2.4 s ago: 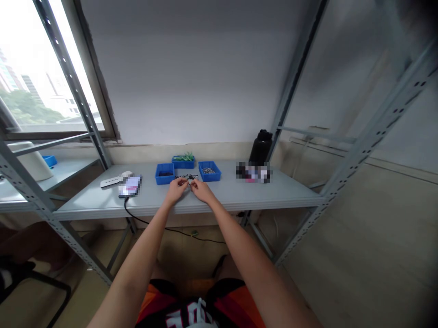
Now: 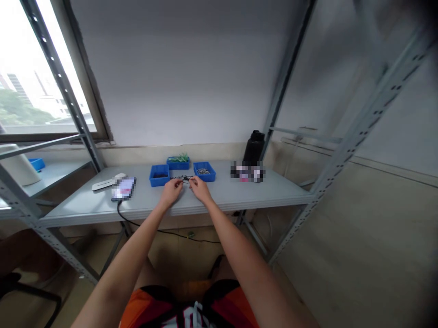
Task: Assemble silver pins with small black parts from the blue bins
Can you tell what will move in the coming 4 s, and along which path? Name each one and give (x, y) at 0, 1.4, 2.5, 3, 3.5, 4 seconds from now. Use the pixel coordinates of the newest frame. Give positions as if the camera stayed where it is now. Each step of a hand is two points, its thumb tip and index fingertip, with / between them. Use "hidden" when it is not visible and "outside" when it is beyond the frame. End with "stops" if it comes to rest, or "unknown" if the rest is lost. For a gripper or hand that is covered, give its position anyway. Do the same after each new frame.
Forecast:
right hand: (190, 181)/(189, 182) (191, 183)/(188, 183) (187, 186)/(185, 185) (187, 187)/(185, 186) (188, 185)/(186, 187) (185, 188)/(183, 189)

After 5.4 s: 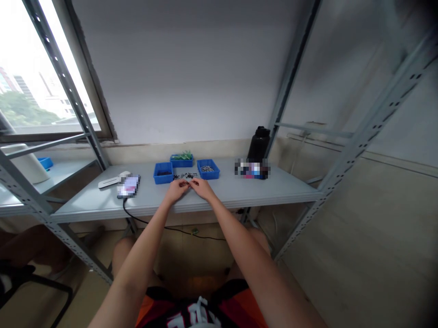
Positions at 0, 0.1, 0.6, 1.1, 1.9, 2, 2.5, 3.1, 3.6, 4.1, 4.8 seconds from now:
left hand: (189, 186)/(189, 186) (189, 185)/(190, 186) (189, 187)/(190, 188) (186, 185)/(188, 185) (185, 182)/(187, 182) (185, 182)/(187, 182) (189, 183)/(189, 183) (188, 183)/(189, 183) (184, 183)/(187, 181) (188, 187)/(191, 185) (168, 167)/(165, 163)

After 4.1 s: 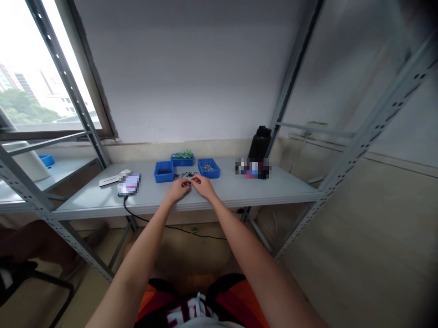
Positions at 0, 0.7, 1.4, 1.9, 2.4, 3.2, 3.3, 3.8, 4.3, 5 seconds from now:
left hand: (188, 186)/(191, 184) (168, 166)/(166, 162) (175, 180)/(176, 180) (183, 182)/(184, 182) (185, 182)/(188, 185) (187, 182)/(189, 183) (186, 181)/(187, 183) (188, 183)/(188, 185) (186, 181)/(187, 183) (184, 179)/(186, 182)

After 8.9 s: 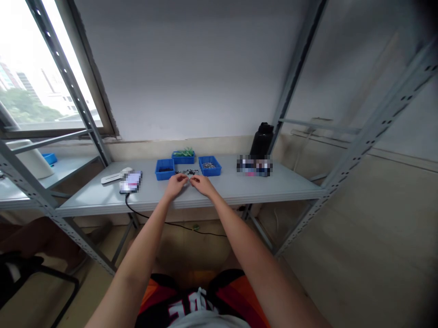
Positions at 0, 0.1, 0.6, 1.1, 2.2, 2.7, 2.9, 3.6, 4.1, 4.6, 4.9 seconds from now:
silver pin: (190, 179) (192, 177) (191, 178) (190, 180) (194, 175) (194, 174) (194, 175) (197, 170) hidden hidden hidden
right hand: (190, 180)/(189, 183) (191, 178)/(190, 180) (191, 179)/(190, 182) (190, 181)/(189, 183) (194, 177)/(193, 178) (196, 176)/(193, 176) (198, 180)/(192, 178) (199, 176)/(195, 168) (195, 181)/(196, 181) stops

